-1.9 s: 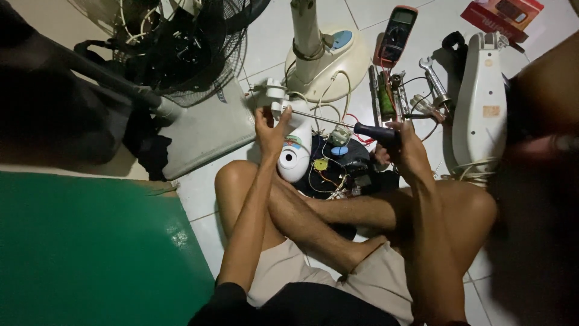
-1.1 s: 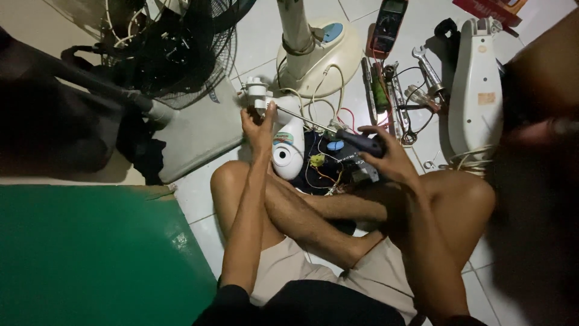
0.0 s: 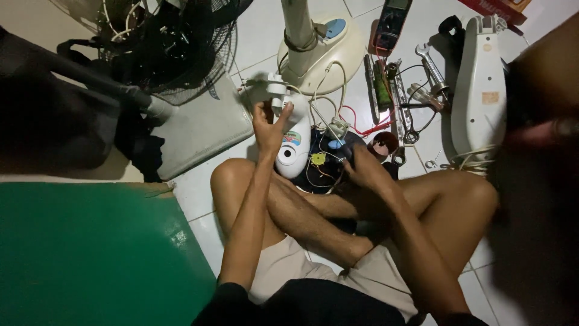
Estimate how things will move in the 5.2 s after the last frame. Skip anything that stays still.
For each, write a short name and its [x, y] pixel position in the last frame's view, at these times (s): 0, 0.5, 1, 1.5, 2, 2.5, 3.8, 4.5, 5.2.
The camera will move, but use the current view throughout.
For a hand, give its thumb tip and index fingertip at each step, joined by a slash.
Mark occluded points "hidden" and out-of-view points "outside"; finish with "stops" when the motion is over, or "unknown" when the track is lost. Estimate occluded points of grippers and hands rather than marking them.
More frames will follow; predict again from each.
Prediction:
white plastic fan neck housing: [296, 125] [302, 127] [302, 130] [303, 133] [304, 135] stops
dark-handled screwdriver: [342, 145] [328, 146] hidden hidden hidden hidden hidden hidden hidden
long metal bolt: hidden [302, 110] [308, 116] [312, 119] [319, 121] stops
left hand: [293, 105]/[275, 106] [300, 111]/[284, 107] [309, 120]/[290, 114] [310, 124]/[291, 118] [310, 127]/[298, 120] [310, 130]/[302, 120] [306, 132]/[303, 120] [305, 130]/[301, 119] [311, 131]/[301, 120]
right hand: [344, 165]/[350, 156] [325, 158]/[330, 149] [313, 117]/[313, 114] [314, 123]/[316, 114] [321, 124]/[322, 118] [322, 128]/[327, 117] stops

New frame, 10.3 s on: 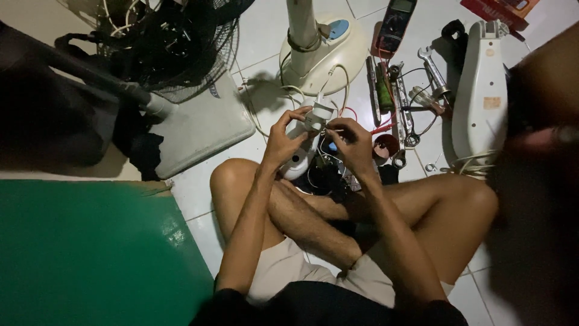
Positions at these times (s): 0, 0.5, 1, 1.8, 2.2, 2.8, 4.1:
white plastic fan neck housing: [308, 140] [306, 141] [306, 141] [306, 141] [306, 142] [303, 126] [313, 114]
long metal bolt: [326, 129] [326, 129] [327, 127] [327, 129] [328, 131] [336, 133] [343, 136]
left hand: [309, 135]/[305, 124] [309, 134]/[305, 124] [312, 133]/[304, 123] [308, 134]/[305, 123] [307, 134]/[304, 124] [294, 117]/[286, 109] [260, 108]/[262, 99]
right hand: [327, 132]/[330, 125] [327, 131]/[329, 125] [325, 129]/[326, 125] [326, 132]/[329, 123] [332, 135]/[332, 131] [336, 138]/[337, 133] [352, 134]/[338, 127]

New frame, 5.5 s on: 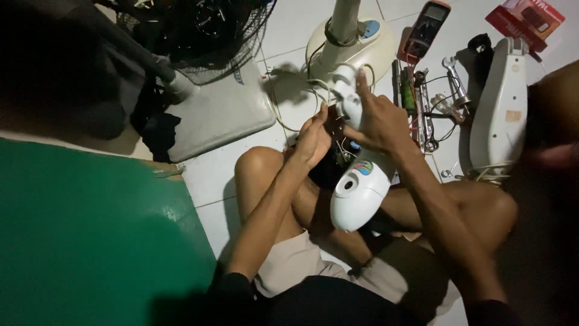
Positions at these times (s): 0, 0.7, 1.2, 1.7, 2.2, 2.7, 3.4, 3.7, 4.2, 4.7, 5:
white plastic fan neck housing: [366, 145] [371, 182] [352, 123] [322, 127] [329, 109] stops
long metal bolt: hidden hidden hidden hidden hidden [369, 150] [374, 152] [374, 153] [372, 149] [362, 138] [363, 139]
red multimeter probe with lead: [402, 132] [402, 132] [402, 132] [402, 132] [402, 132] [402, 132] [402, 132] [402, 132] [402, 132] [402, 122] [402, 117]
left hand: [326, 103]/[336, 105] [318, 111]/[338, 103] [271, 107]/[276, 99] [298, 108]/[298, 90] [333, 118]/[331, 113] [366, 153]/[367, 144] [367, 157]/[369, 144] [369, 157]/[371, 146] [363, 150]/[366, 145] [352, 141]/[354, 135] [354, 143]/[356, 135]
right hand: [348, 126]/[362, 73] [339, 156]/[345, 108] [342, 102]/[369, 55] [315, 110]/[324, 70] [363, 123]/[359, 109] [376, 158]/[376, 149] [378, 158]/[382, 149] [378, 159]/[385, 153] [377, 149]/[382, 142] [401, 136]/[403, 134] [405, 128]/[411, 124]

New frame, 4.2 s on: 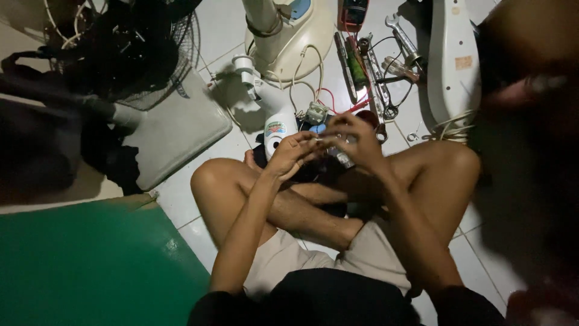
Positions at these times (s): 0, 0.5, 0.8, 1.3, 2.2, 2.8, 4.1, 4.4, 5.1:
long metal bolt: [321, 139] [311, 129] [311, 130] [310, 129] [310, 133] [315, 134] [311, 123] [306, 120] [308, 125]
red multimeter probe with lead: [356, 107] [354, 99] [352, 94] [372, 41] [361, 38] [354, 36] hidden hidden [324, 97]
left hand: [314, 141]/[316, 135] [302, 134]/[303, 127] [303, 136]/[303, 128] [299, 138]/[302, 128] [301, 140]/[303, 132] [302, 141]/[305, 132] [298, 130]/[300, 124] [296, 127]/[298, 120] [296, 131]/[298, 123]
right hand: [324, 137]/[327, 130] [355, 114]/[358, 111] [358, 104]/[363, 99] [362, 14]/[361, 17] [378, 53]/[382, 45] [377, 35]/[369, 34] unknown

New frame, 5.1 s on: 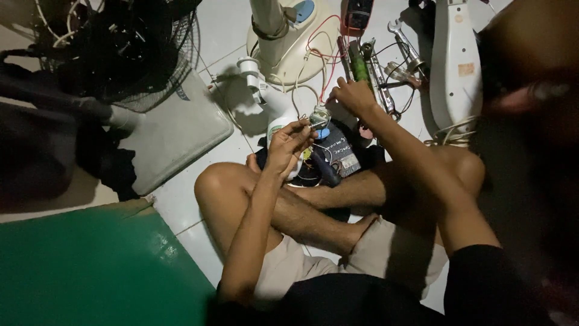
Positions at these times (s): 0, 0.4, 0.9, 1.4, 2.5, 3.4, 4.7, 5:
long metal bolt: [318, 125] [316, 125] [327, 143] [331, 138] [336, 143] [331, 142] [322, 131] [318, 131]
left hand: [305, 131]/[307, 123] [305, 132]/[305, 125] [325, 148]/[323, 136] [328, 143]/[325, 134] [330, 145]/[328, 136] [328, 144]/[325, 132] [320, 134]/[316, 123] [315, 131]/[311, 122]
right hand: [339, 94]/[336, 93] [347, 85]/[346, 77] [333, 152]/[328, 138] [335, 145]/[333, 137] [339, 147]/[341, 137] [334, 148]/[337, 152] [341, 104]/[343, 104] [333, 103]/[334, 98]

